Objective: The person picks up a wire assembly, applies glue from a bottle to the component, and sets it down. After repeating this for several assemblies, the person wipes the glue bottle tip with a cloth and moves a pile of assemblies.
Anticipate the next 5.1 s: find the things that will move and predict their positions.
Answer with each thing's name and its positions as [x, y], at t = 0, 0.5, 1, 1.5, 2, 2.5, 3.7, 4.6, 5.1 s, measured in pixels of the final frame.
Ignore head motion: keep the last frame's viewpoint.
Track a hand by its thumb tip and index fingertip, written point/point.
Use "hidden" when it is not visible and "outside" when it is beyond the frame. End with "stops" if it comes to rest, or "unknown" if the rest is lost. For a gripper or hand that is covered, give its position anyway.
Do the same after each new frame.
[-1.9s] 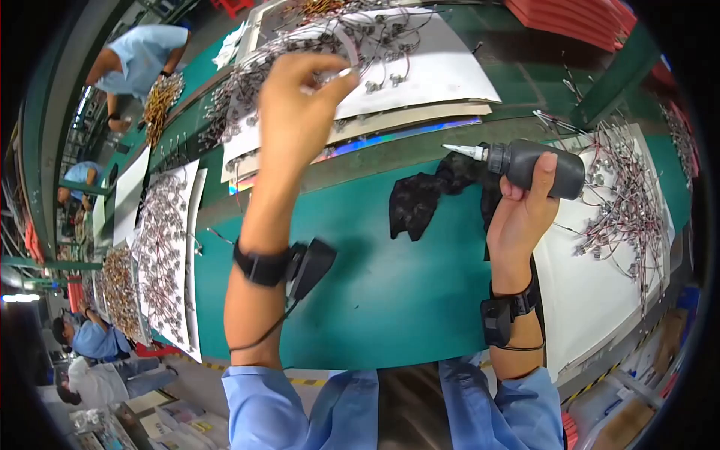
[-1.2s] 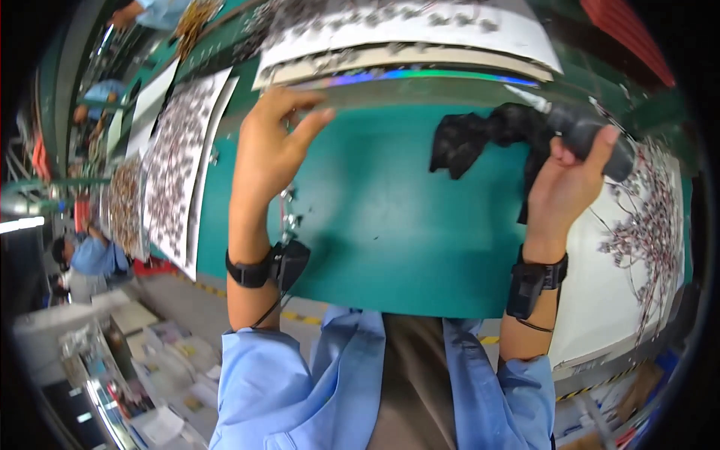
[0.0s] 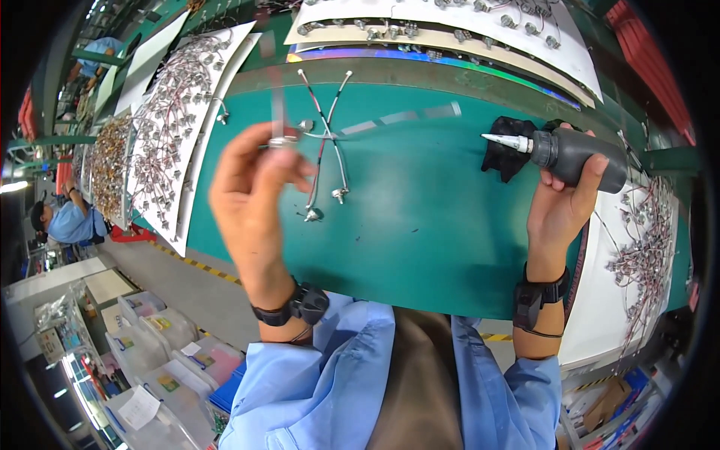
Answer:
black glue bottle with white nozzle: [570, 156] [558, 190] [547, 196] [549, 197] [548, 201] hidden [548, 180] [576, 150] [587, 153]
red and white wire assembly: [277, 96] [410, 101] [421, 109] [422, 109] [423, 113] [423, 113] [425, 115] outside hidden
left hand: [284, 149]/[282, 130] [410, 177]/[409, 156] [418, 186]/[419, 166] [419, 187]/[420, 167] [421, 187]/[420, 165] [422, 187]/[420, 167] [420, 184]/[417, 164] [324, 15]/[313, 13] [291, 45]/[276, 40]
right hand: [605, 163]/[583, 131] [585, 222]/[580, 147] [563, 230]/[573, 149] [560, 231]/[574, 151] [548, 237]/[574, 155] unknown

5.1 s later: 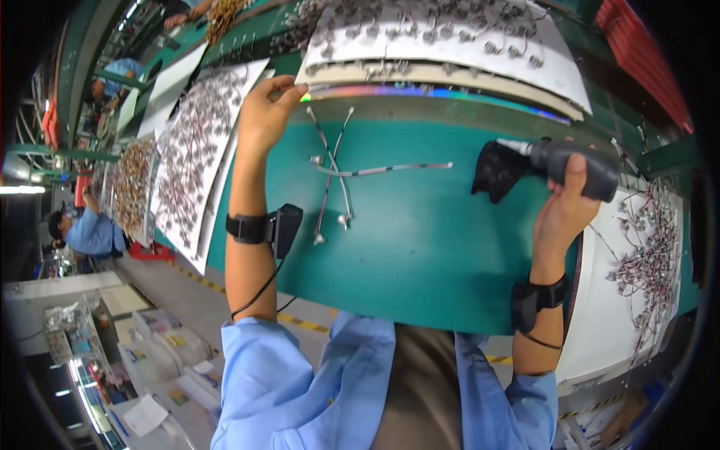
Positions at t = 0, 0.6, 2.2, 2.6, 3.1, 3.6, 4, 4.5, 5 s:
black glue bottle with white nozzle: [569, 166] [558, 166] [513, 224] [512, 223] [514, 223] [511, 221] [556, 171] [576, 167] [577, 168]
red and white wire assembly: [335, 166] [345, 165] hidden [396, 162] [396, 161] [397, 162] [378, 168] [433, 22] hidden
left hand: [300, 88]/[288, 82] [350, 225]/[342, 214] unknown
right hand: [581, 153]/[584, 146] [573, 156]/[564, 154] [510, 256]/[547, 174] [505, 257]/[543, 173] [500, 263]/[539, 177] [498, 252]/[536, 175] [559, 162]/[567, 149] [588, 159]/[583, 153] [587, 158]/[580, 156]

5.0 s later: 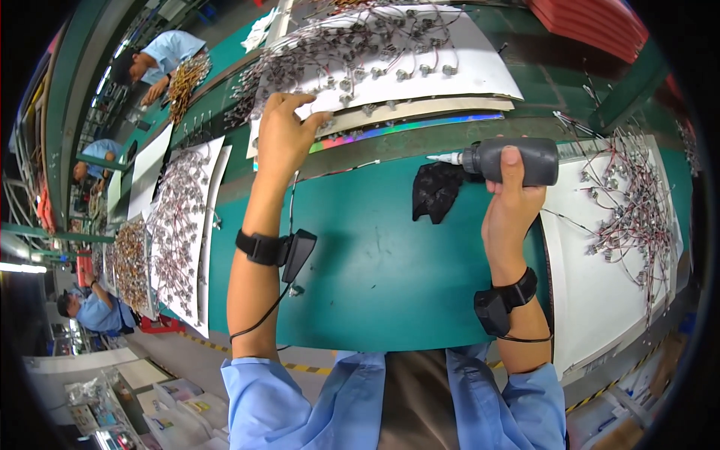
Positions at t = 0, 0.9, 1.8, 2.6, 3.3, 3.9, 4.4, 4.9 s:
black glue bottle with white nozzle: [509, 161] [493, 166] [456, 215] [438, 232] [440, 232] [442, 234] [442, 231] [452, 195]
red and white wire assembly: [328, 174] [330, 184] [352, 187] [363, 190] [360, 192] [360, 195] [357, 191] [350, 199]
left hand: [322, 119]/[310, 105] [281, 209]/[274, 208] [357, 242]/[354, 228] [360, 249]/[357, 236] [359, 250]/[356, 235] [360, 252]/[355, 235] [357, 250]/[354, 234] [350, 251]/[351, 236]
right hand: [513, 148]/[511, 146] [505, 152]/[501, 137] [468, 237]/[473, 161] [432, 262]/[460, 177] [430, 260]/[468, 178] [429, 262]/[470, 179] [430, 259]/[470, 177] [442, 195]/[461, 166]

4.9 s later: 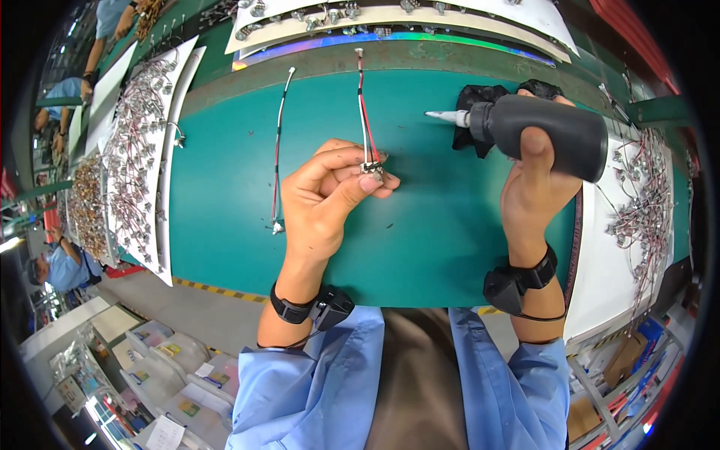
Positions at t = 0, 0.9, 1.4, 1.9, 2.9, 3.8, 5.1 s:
black glue bottle with white nozzle: [536, 132] [584, 117] [585, 114] [569, 112] [567, 117] [506, 187] [511, 189]
red and white wire assembly: [362, 110] outside hidden hidden hidden hidden hidden
red and white wire assembly: [278, 146] [278, 146] [278, 146] [278, 146] [298, 123] [331, 129] hidden
left hand: [372, 179]/[375, 157] outside [372, 14]/outside [285, 226]/[267, 215] [282, 194]/[280, 177] [365, 208]/[361, 190] unknown
right hand: [534, 128]/[544, 101] [596, 109]/[582, 108] [596, 104]/[584, 105] [586, 103]/[569, 105] [601, 121]/[578, 90] [522, 235]/[524, 115] [516, 237]/[541, 118]

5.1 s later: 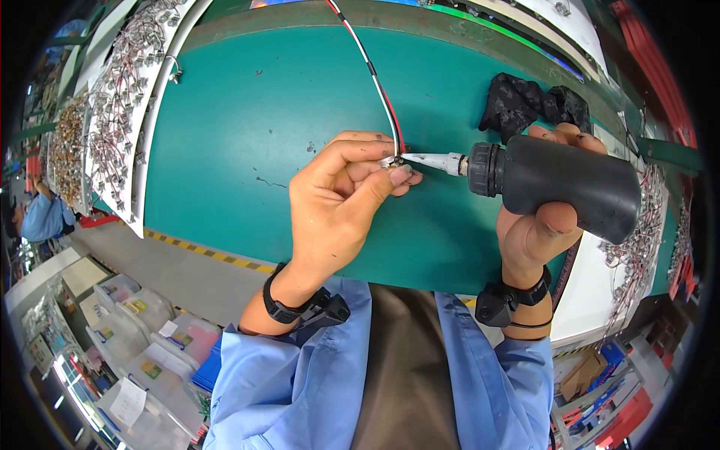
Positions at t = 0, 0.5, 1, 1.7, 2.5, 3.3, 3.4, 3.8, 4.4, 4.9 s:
black glue bottle with white nozzle: [551, 182] [558, 183] [553, 180] [639, 163] [635, 172] [641, 175] [643, 172] [623, 140] [564, 105] [548, 101]
black cloth: [532, 105] [532, 105] [532, 105] [532, 105] [532, 105] [532, 105] [532, 105] [469, 95] [452, 110] [457, 127]
red and white wire assembly: hidden [374, 76] [371, 76] hidden outside hidden hidden hidden hidden hidden
right hand: [559, 230]/[584, 124] [565, 229]/[587, 123] [551, 218]/[582, 124] [656, 167]/[642, 157] [653, 177]/[635, 163] [655, 179]/[642, 169] [658, 177]/[645, 167] [648, 148]/[627, 124] [585, 98]/[563, 83] [560, 96]/[544, 77]

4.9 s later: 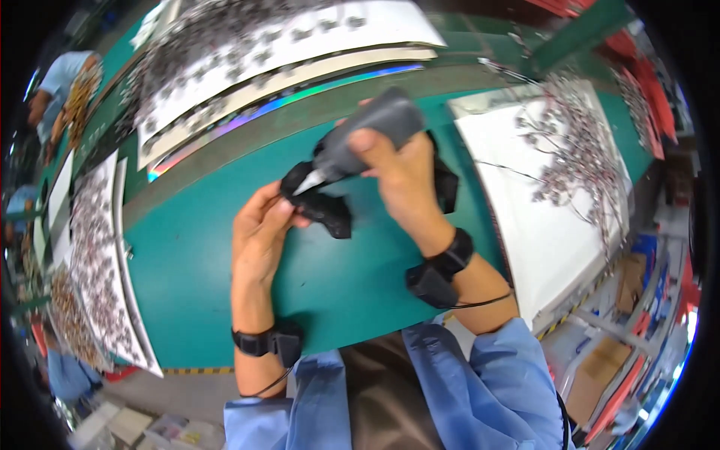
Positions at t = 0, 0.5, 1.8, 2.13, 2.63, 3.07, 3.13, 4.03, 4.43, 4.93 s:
black glue bottle with white nozzle: [367, 137] [379, 133] [605, 345] [592, 376] [590, 362] [592, 348] [592, 347] [596, 356] [599, 354] [612, 321]
black cloth: [332, 197] [332, 198] [429, 141] [421, 116] stops
tangled pile of wire assemblies: [570, 155] [570, 155] [570, 155] [570, 155] [587, 162] [582, 151] [581, 151] [611, 141] [617, 124] [209, 147]
left hand: [287, 199]/[293, 185] [285, 189]/[300, 207] [445, 233]/[446, 169] [564, 207]/[574, 153] [570, 177]/[600, 143] [575, 157]/[590, 123] [575, 155]/[589, 123] [625, 127]/[620, 102] unknown
right hand: [360, 134]/[364, 111] [363, 142]/[365, 107] [618, 362]/[619, 332] [600, 389]/[602, 370] [599, 371]/[596, 356] [601, 357]/[597, 344] [601, 356]/[598, 343] [606, 367]/[604, 350] [609, 362]/[608, 341] [623, 336]/[621, 304]

